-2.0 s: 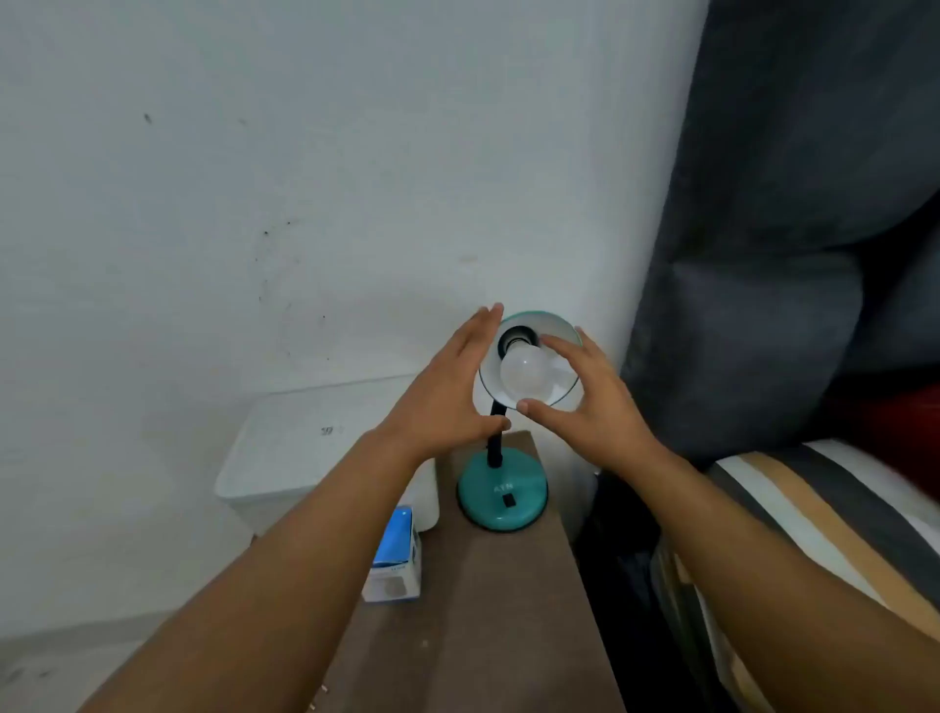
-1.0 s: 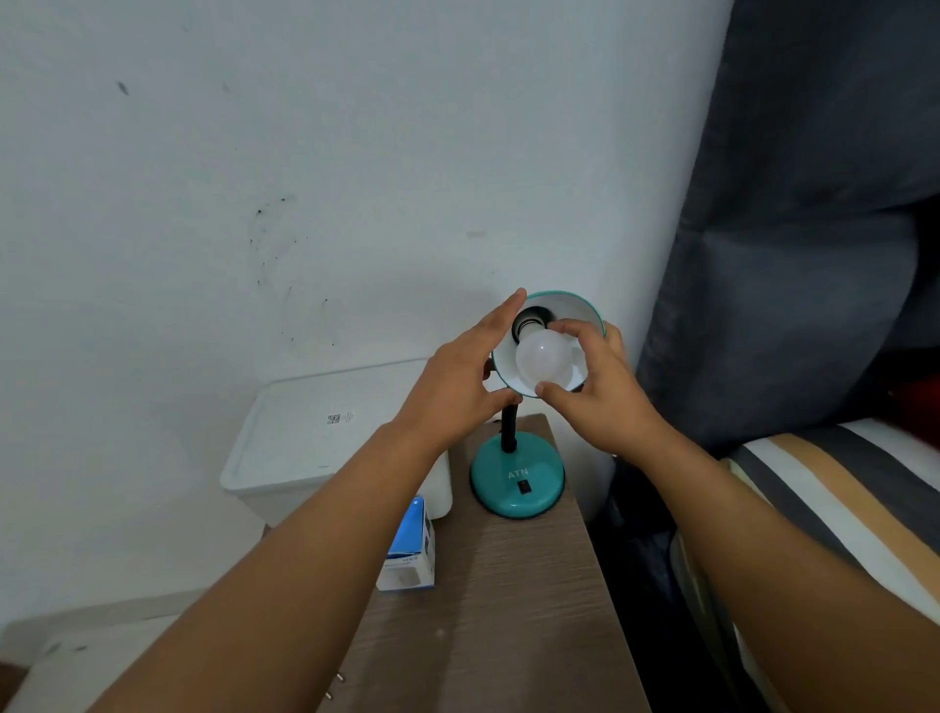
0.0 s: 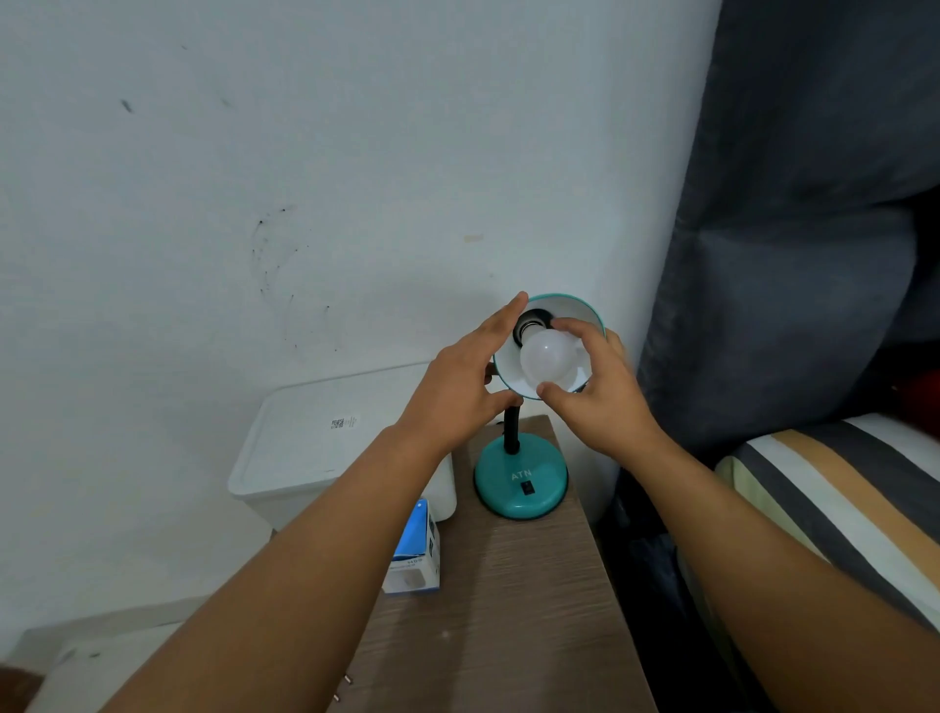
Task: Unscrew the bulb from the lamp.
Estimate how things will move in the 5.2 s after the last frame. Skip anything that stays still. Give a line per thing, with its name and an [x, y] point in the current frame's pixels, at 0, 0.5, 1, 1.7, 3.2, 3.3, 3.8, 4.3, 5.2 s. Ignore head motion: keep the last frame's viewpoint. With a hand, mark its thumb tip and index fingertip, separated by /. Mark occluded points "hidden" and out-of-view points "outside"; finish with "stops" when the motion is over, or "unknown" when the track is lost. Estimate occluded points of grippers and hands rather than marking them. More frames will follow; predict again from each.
right hand: [538, 382]/[558, 317] [532, 381]/[557, 312] [528, 383]/[563, 313] [530, 375]/[552, 320] [532, 385]/[556, 320] [524, 383]/[565, 324] [518, 379]/[564, 329] [525, 381]/[561, 331] [527, 382]/[559, 335]

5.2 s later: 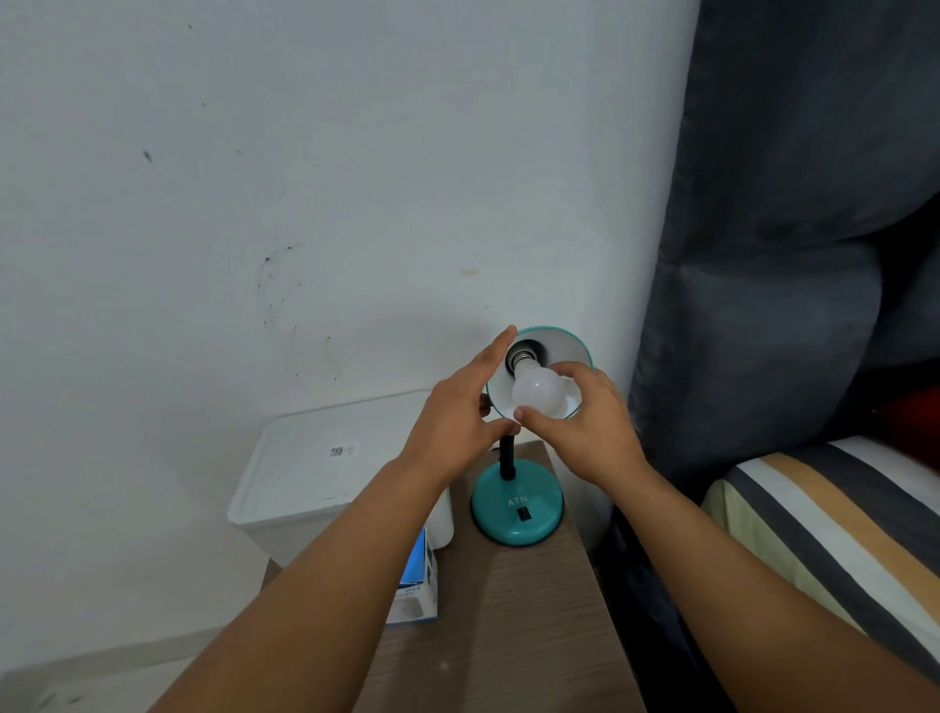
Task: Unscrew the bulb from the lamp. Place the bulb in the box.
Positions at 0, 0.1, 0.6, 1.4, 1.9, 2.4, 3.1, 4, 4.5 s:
white light bulb: [538, 390] [543, 391] [546, 389] [578, 474] [556, 605] [528, 583] [492, 607] stops
left hand: [519, 422]/[512, 327] [518, 425]/[512, 328] [518, 426]/[513, 328] [517, 481]/[472, 394] [531, 645]/[491, 561] [530, 651]/[499, 576] [526, 649]/[498, 579] [415, 711]/[381, 633] [423, 603]/[366, 557]
right hand: [521, 408]/[551, 363] [525, 413]/[547, 361] [537, 419]/[551, 362] [562, 490]/[596, 434] [547, 622]/[567, 569] [527, 610]/[550, 561] [525, 622]/[559, 555] [462, 679]/[473, 613] [399, 580]/[410, 540]

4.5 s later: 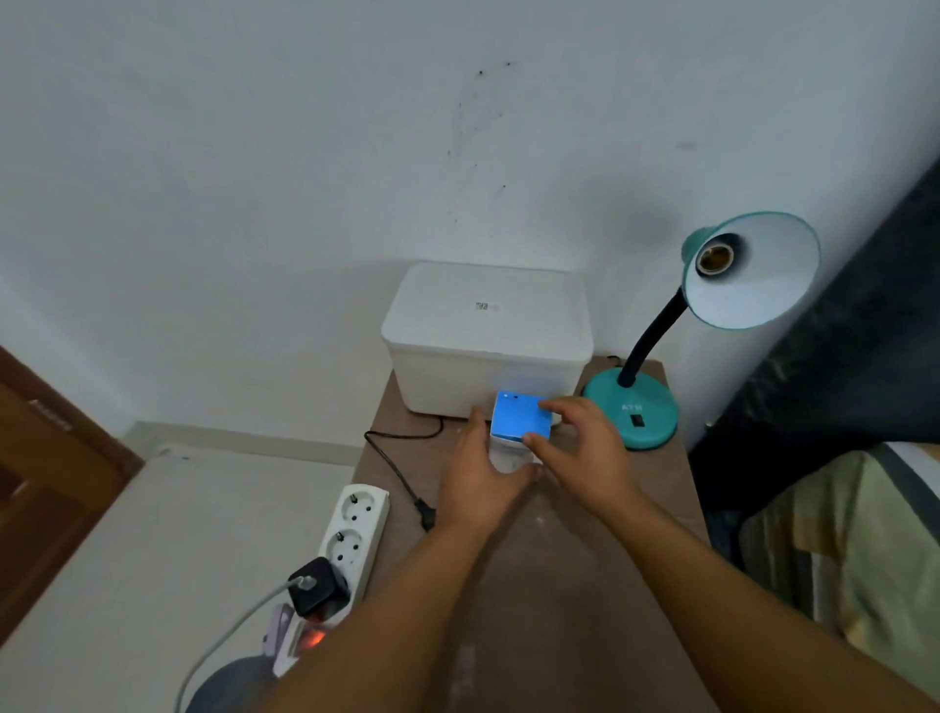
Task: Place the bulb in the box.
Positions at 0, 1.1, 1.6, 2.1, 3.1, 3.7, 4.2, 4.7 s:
white light bulb: hidden [519, 422] [519, 422] [519, 423] [534, 409] [590, 420] [600, 400] [610, 426]
left hand: [545, 462]/[489, 410] [532, 449]/[485, 371] [535, 453]/[503, 368] [540, 448]/[497, 367] [534, 453]/[501, 363] [532, 458]/[499, 380] [529, 460]/[492, 382] [521, 434]/[514, 399]
right hand: [526, 436]/[539, 406] [539, 377]/[560, 369] [537, 391]/[556, 381] [514, 428]/[529, 408] [532, 410]/[539, 390] [609, 424]/[600, 402] [626, 401]/[601, 393] [632, 431]/[612, 422]

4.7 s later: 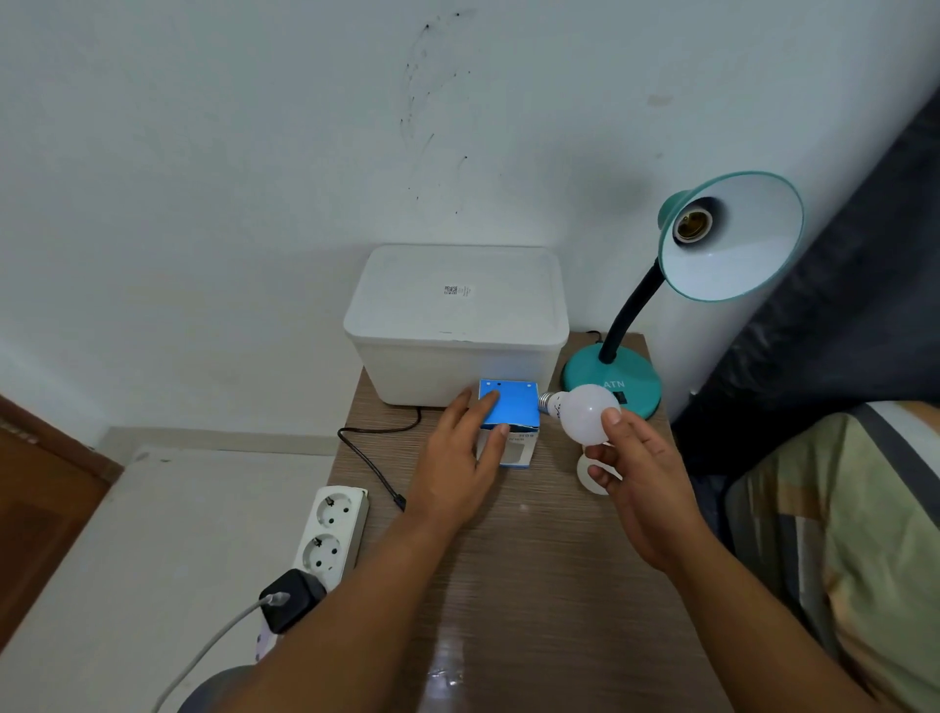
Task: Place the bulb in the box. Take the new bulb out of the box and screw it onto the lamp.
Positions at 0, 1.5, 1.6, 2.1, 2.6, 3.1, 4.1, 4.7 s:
white light bulb: [586, 413] [788, 359] [798, 324] [747, 253] [736, 246] [736, 240] [742, 246] [750, 248]
left hand: [497, 424]/[490, 387] [672, 342]/[659, 210] [679, 332]/[678, 181] [701, 294]/[723, 162] [705, 294]/[722, 166] [705, 292]/[723, 163] [702, 293]/[725, 165] [696, 302]/[731, 162]
right hand: [609, 417]/[590, 407] [737, 400]/[797, 326] [749, 364]/[805, 289] [710, 292]/[755, 221] [704, 281]/[747, 213] [711, 283]/[748, 210] [702, 271]/[756, 223] [721, 267]/[755, 215]

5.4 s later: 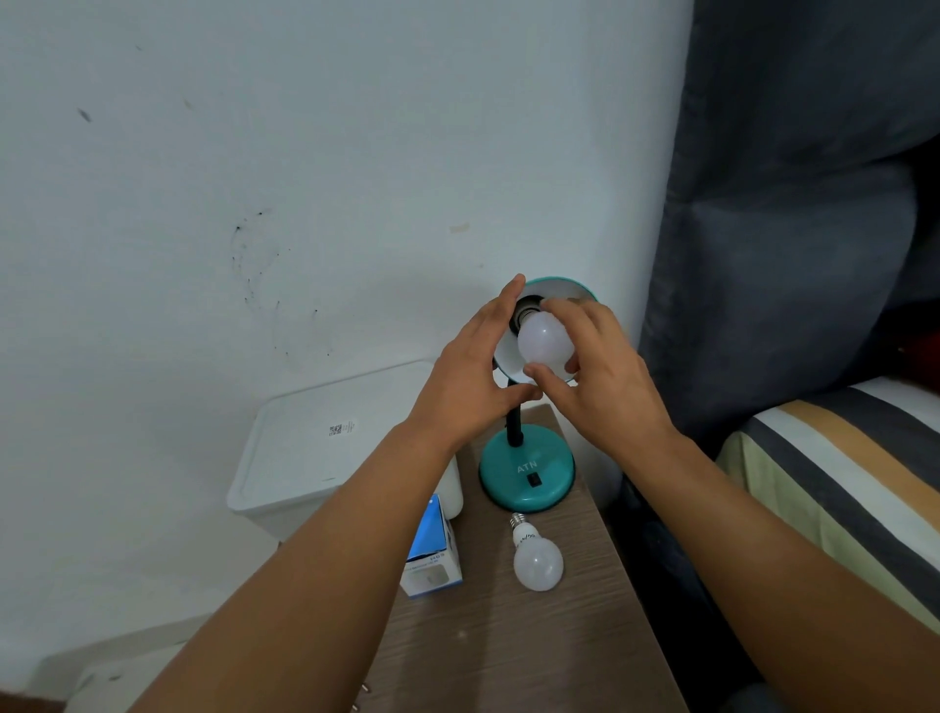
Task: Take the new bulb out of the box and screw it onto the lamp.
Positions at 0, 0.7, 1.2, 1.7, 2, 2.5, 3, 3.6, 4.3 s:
right hand: [528, 368]/[546, 307] [525, 368]/[558, 311] [523, 360]/[556, 300] [529, 365]/[553, 303] [538, 347]/[562, 303] [532, 365]/[563, 310] [534, 366]/[558, 307] [525, 376]/[542, 310] [525, 368]/[565, 303]

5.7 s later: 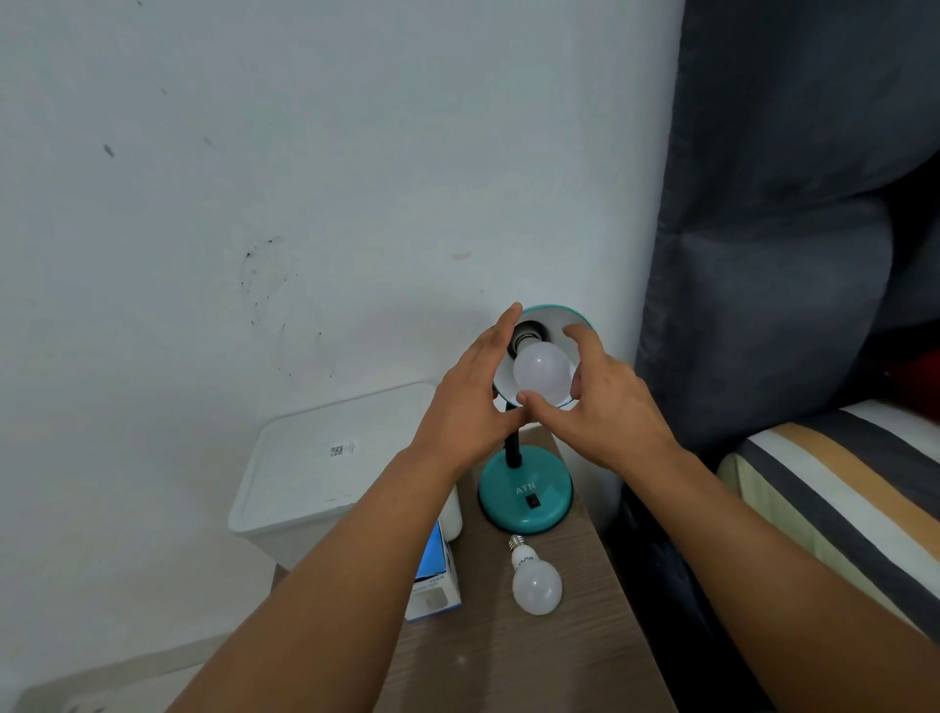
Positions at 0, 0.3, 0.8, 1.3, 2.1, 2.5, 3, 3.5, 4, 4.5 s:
left hand: [540, 405]/[514, 304] [543, 406]/[516, 303] [541, 405]/[515, 303] [544, 404]/[514, 303] [544, 407]/[516, 305] [543, 408]/[517, 304] [545, 412]/[519, 305] [539, 409]/[516, 303] [517, 420]/[477, 305] [356, 500]/[314, 437]
right hand: [522, 390]/[563, 327] [524, 385]/[564, 333] [528, 378]/[561, 344] [526, 377]/[563, 323] [528, 380]/[563, 342] [530, 375]/[563, 338] [526, 361]/[564, 374] [530, 380]/[561, 344] [542, 387]/[582, 315] [434, 483]/[444, 440]

